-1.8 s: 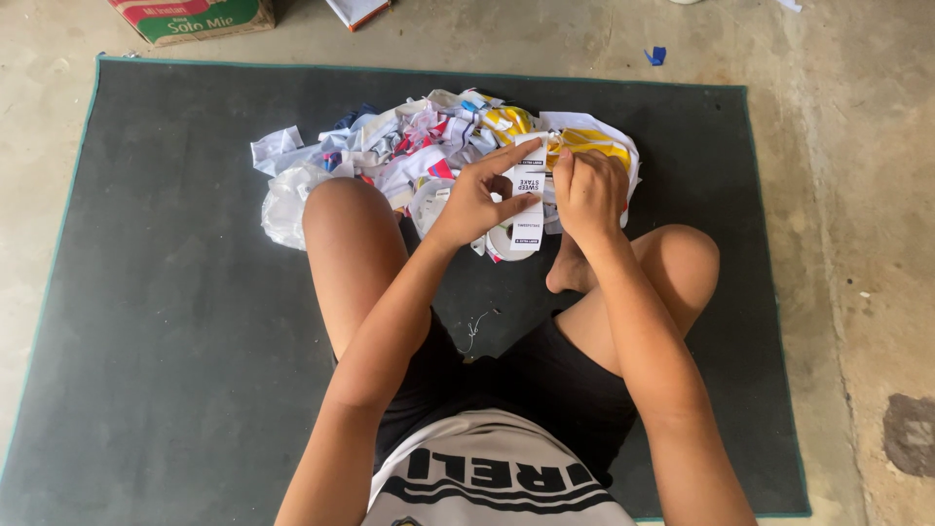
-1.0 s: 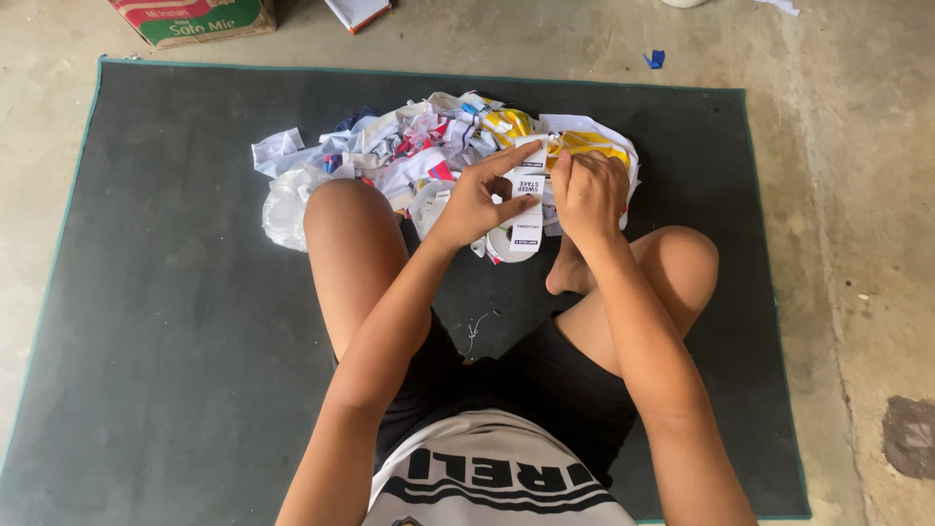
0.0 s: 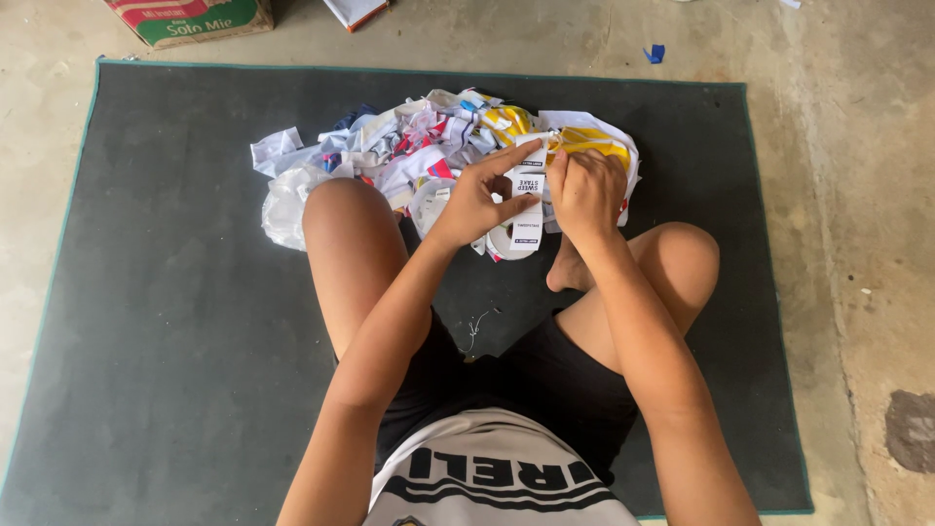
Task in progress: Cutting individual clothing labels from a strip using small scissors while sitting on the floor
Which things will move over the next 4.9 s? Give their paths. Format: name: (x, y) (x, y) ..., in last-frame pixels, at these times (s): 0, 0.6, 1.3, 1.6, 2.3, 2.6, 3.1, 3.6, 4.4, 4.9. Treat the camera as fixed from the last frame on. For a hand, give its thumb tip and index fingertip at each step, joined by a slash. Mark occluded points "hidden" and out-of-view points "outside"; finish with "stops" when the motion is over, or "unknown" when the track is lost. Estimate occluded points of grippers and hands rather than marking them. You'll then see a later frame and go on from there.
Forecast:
small red-handled thread snips: hidden hidden hidden hidden (590, 143) (605, 140) (604, 134) (614, 137) (530, 191) (530, 223)
white printed label strip: (529, 191) (529, 192) (531, 194) (532, 196) (541, 159) (549, 170) (543, 164) (556, 165) (493, 157) (492, 95)
cut white clothing label: hidden hidden hidden hidden (514, 199) (461, 124) (435, 185) hidden hidden hidden
left hand: (536, 199)/(539, 139) (536, 199)/(539, 140) (538, 204)/(543, 145) (541, 208)/(547, 144) (519, 184)/(512, 120) (469, 129)/(461, 116) (450, 175)/(421, 171) (470, 243)/(432, 225) (486, 129)/(480, 78) (474, 69)/outside
right hand: (560, 149)/(563, 179) (558, 150)/(562, 178) (555, 152)/(558, 178) (553, 154)/(556, 179) (565, 139)/(571, 144) (579, 132)/(585, 137) (576, 130)/(584, 131) (587, 133)/(593, 135) (507, 209)/(509, 201) (530, 241)/(541, 237)

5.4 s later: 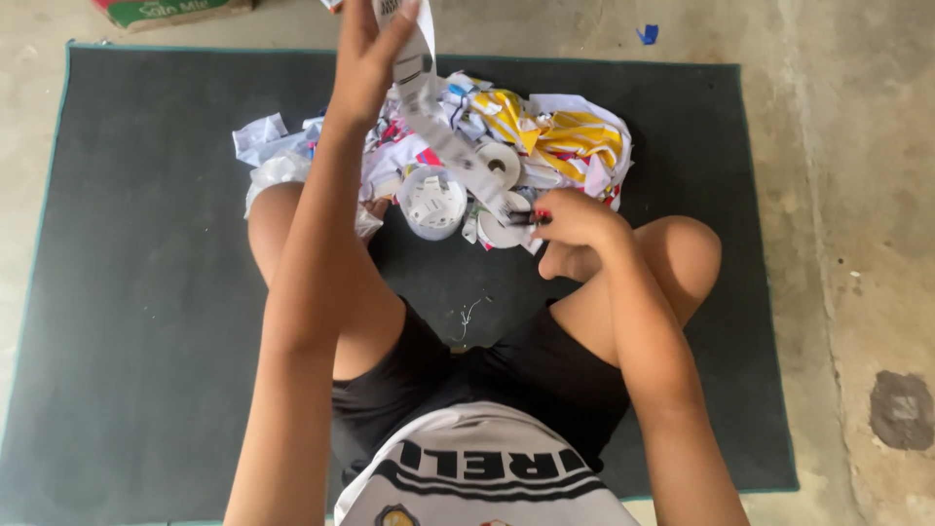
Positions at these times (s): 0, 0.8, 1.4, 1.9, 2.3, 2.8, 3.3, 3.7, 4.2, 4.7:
small red-handled thread snips: (532, 218) (617, 120) (541, 165) (498, 164) (555, 148) (548, 154) (536, 154) hidden hidden hidden
white printed label strip: (427, 110) (583, 102) (515, 132) (473, 124) (477, 135) (502, 147) (514, 147) (511, 155) (508, 163) (508, 166)
left hand: (413, 4)/outside (521, 161)/(518, 122) (512, 159)/(498, 85) (476, 135)/(459, 76) (487, 143)/(477, 91) (508, 166)/(505, 95) (517, 181)/(523, 115) stops
right hand: (536, 233)/(540, 229) (584, 111)/(595, 109) (511, 179)/(520, 174) (477, 189)/(501, 184) (569, 121)/(541, 161) (551, 142)/(537, 148) (537, 148)/(527, 158) (535, 154)/(534, 171) (534, 159)/(534, 177) (533, 157)/(524, 167)

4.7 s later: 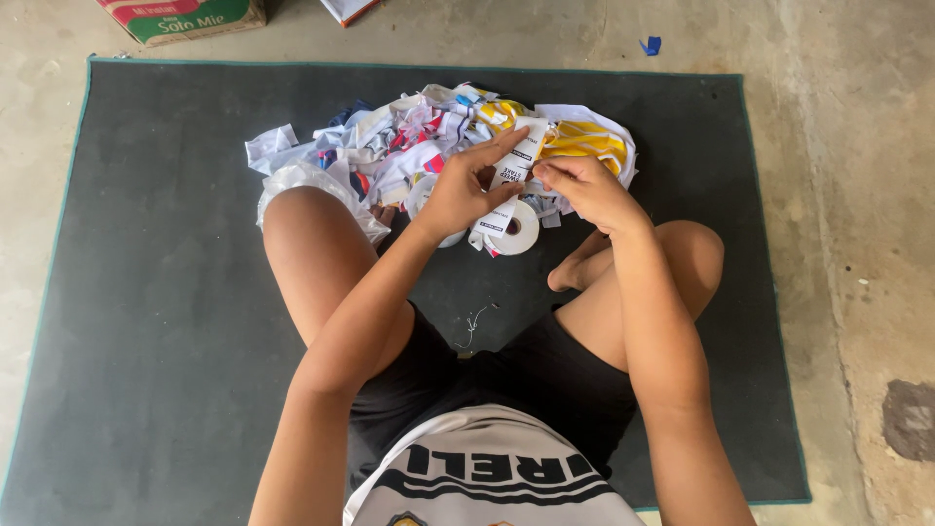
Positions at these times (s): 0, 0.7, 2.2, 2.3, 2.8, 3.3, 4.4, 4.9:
small red-handled thread snips: hidden hidden hidden hidden hidden hidden (557, 157) (622, 136)
white printed label strip: (511, 175) (512, 174) (512, 177) (512, 177) (514, 178) (515, 179) (508, 163) (561, 146)
left hand: (521, 187)/(527, 130) (521, 188)/(526, 130) (522, 191)/(528, 133) (522, 192)/(529, 134) (523, 190)/(529, 132) (525, 192)/(533, 136) (519, 182)/(516, 114) (533, 196)/(530, 133)
right hand: (536, 167)/(528, 177) (533, 161)/(540, 184) (532, 165)/(522, 168) (532, 166)/(522, 168) (533, 166)/(526, 172) (531, 167)/(528, 180) (560, 134)/(548, 162) (587, 124)/(594, 133)

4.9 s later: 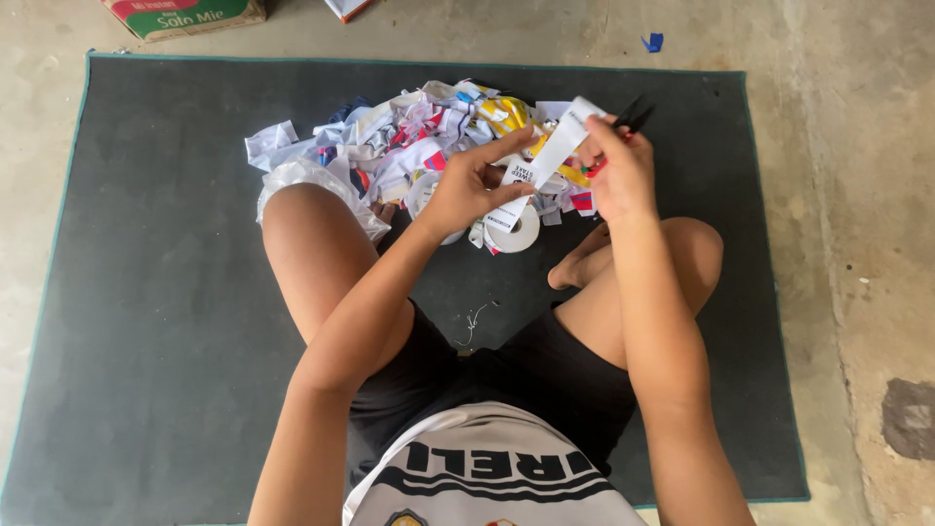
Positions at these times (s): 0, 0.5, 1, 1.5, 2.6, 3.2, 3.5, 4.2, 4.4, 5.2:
small red-handled thread snips: (622, 133) (625, 130) (632, 130) (639, 130) (580, 154) (557, 177) (557, 153) (535, 158) stops
white printed label strip: (561, 143) (568, 152) (569, 152) (571, 151) (543, 165) (521, 187) (508, 175) (511, 193) stops
cut white clothing label: (511, 197) (507, 192) (502, 160) (456, 141) hidden hidden hidden hidden hidden hidden
left hand: (533, 193)/(530, 130) (529, 177)/(527, 166) (521, 168)/(520, 157) (462, 142)/(463, 134) (493, 152)/(476, 117) (523, 173)/(526, 169) (512, 167)/(514, 166) (523, 176)/(530, 166) (520, 173)/(527, 164) (516, 170)/(523, 163)
right hand: (587, 121)/(594, 130) (593, 114)/(602, 125) (599, 114)/(608, 125) (602, 116)/(610, 124) (548, 157)/(557, 160) (529, 189)/(529, 185) (562, 141)/(562, 176) (545, 161)/(530, 149) (546, 165)/(531, 147) (533, 164)/(529, 145)

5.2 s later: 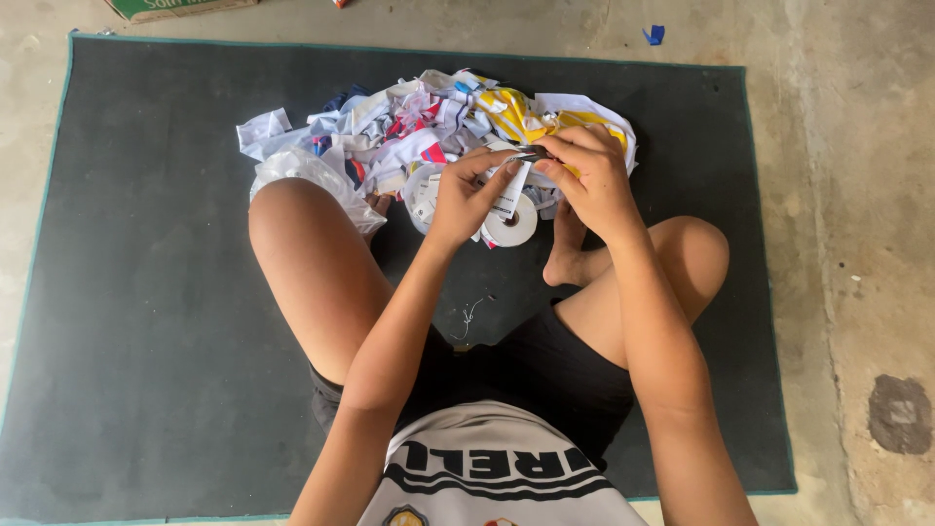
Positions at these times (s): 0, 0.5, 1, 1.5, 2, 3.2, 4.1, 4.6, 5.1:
small red-handled thread snips: (532, 152) (532, 154) (531, 154) (531, 155) (530, 155) (539, 149) (589, 149) (625, 137) (618, 139)
white printed label strip: (511, 187) (513, 188) (514, 188) (514, 188) (515, 188) (517, 183) (520, 137) (553, 137) (548, 142)
left hand: (518, 165)/(525, 157) (521, 167)/(526, 158) (522, 167)/(527, 159) (523, 169)/(528, 160) (523, 168)/(528, 160) (524, 169)/(529, 175) (515, 163)/(519, 164) (421, 200)/(418, 206) (432, 200)/(401, 199)
right hand: (535, 159)/(532, 139) (535, 159)/(531, 142) (534, 160)/(531, 144) (534, 159)/(530, 144) (536, 158)/(530, 147) (545, 150)/(536, 141) (545, 165)/(536, 124) (575, 139)/(577, 111) (575, 146)/(571, 115)

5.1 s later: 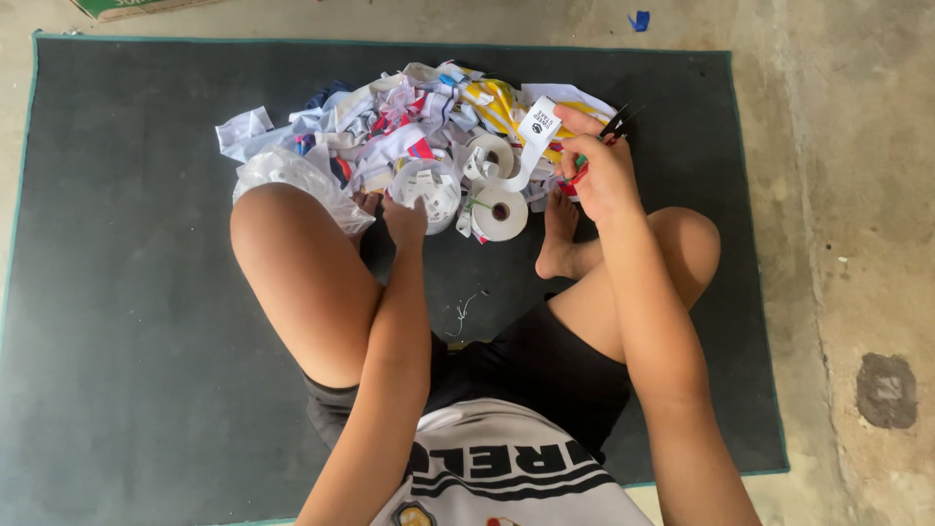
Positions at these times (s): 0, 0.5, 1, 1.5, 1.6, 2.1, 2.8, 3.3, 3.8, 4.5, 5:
small red-handled thread snips: (606, 131) (591, 139) (591, 146) (585, 138) (572, 132) (564, 67) hidden hidden hidden hidden hidden
white printed label strip: (536, 136) (513, 160) (511, 191) (505, 188) (503, 187) (524, 102) (482, 138) (491, 156) stops
left hand: (421, 197)/(389, 196) (512, 164)/(494, 94) (517, 186)/(523, 120) (503, 184)/(521, 145) (504, 182)/(516, 141) (518, 102)/(537, 45) (491, 142)/(490, 92) (503, 156)/(509, 101) (507, 159)/(513, 101) stops
right hand: (563, 140)/(558, 108) (544, 149)/(525, 134) (546, 156)/(528, 137) (545, 151)/(545, 134) (541, 150)/(549, 135) (554, 75)/(555, 85) (532, 115)/(536, 132) (528, 119)/(532, 140) stops

